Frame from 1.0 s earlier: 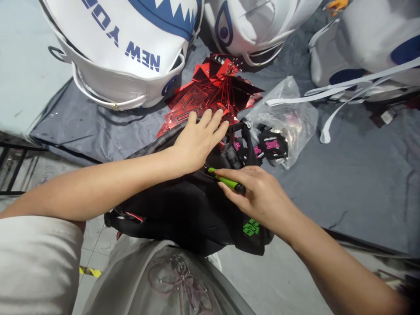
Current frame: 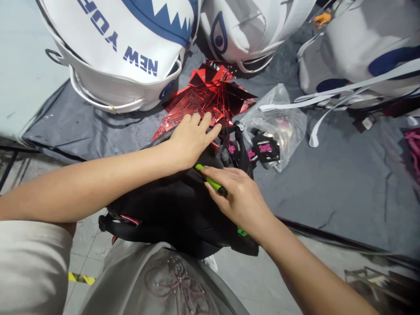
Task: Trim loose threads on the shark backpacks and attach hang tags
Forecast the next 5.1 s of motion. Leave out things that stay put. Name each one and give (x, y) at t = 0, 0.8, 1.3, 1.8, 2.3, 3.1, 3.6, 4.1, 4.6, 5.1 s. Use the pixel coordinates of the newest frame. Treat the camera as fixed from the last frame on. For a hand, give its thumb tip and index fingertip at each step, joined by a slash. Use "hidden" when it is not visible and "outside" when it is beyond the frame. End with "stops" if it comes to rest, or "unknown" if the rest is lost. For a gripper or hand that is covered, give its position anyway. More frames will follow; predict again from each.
black checkered shark backpack: (177, 203) (182, 206) (183, 213) (185, 212) (182, 210) (180, 207) (178, 200) (178, 199) (178, 198) (160, 204)
green and black thread trimmer: (211, 179) (219, 187) (202, 200) (175, 184) (171, 183) (161, 182) (162, 178) (166, 180) (164, 178) (226, 188)
left hand: (196, 156)/(221, 125) (188, 154)/(213, 118) (168, 172)/(191, 123) (148, 163)/(173, 123) (139, 159)/(167, 122) (139, 156)/(168, 121) (143, 158)/(164, 116) (145, 157)/(165, 116) (139, 155)/(164, 118) (144, 153)/(163, 115)
right hand: (212, 184)/(202, 176) (212, 182)/(204, 174) (198, 196)/(190, 186) (173, 188)/(166, 180) (168, 185)/(161, 174) (159, 181)/(152, 172) (159, 179)/(152, 171) (161, 180)/(154, 172) (158, 179)/(151, 170) (224, 186)/(217, 179)

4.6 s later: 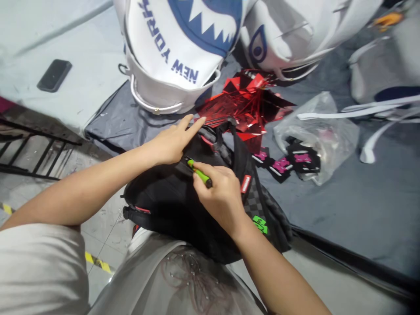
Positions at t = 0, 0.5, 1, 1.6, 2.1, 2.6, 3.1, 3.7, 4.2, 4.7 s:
black checkered shark backpack: (202, 197) (183, 201) (193, 197) (192, 197) (217, 209) (217, 209) (217, 209) (217, 209) (217, 209) (203, 206)
green and black thread trimmer: (199, 172) (267, 182) hidden hidden (332, 187) (354, 191) (378, 201) outside hidden hidden
black and pink hang tag: hidden (347, 158) (347, 158) (384, 142) hidden hidden hidden hidden hidden hidden
left hand: (174, 151)/(201, 119) (178, 150)/(200, 117) (181, 150)/(204, 118) (184, 149)/(203, 118) (314, 173)/(289, 176) (329, 176)/(315, 171) (348, 162)/(325, 165) (359, 202)/(319, 199) (290, 205)/(307, 210) (180, 174)/(181, 156)
right hand: (194, 173)/(187, 164) (266, 181)/(258, 173) (257, 156)/(270, 150) (299, 150)/(295, 151) (316, 177)/(298, 175) (320, 181)/(324, 190) (339, 154)/(332, 152) (366, 204)/(342, 213) (340, 221)/(317, 215) (256, 178)/(242, 174)

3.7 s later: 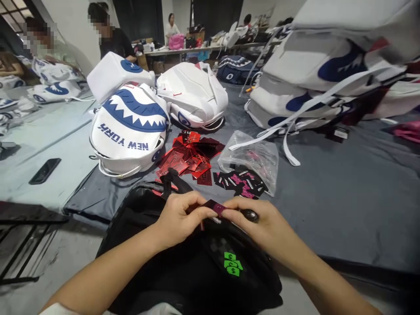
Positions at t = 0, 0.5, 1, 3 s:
black checkered shark backpack: (187, 258) (187, 258) (177, 256) (199, 253)
black and pink hang tag: (215, 211) (155, 242) (48, 233) hidden
left hand: (218, 214)/(211, 218) (184, 229)/(191, 229) (138, 226)/(135, 210) unknown
right hand: (223, 214)/(224, 224) (208, 231)/(196, 231) (171, 214)/(165, 214) (308, 293)/(292, 254)

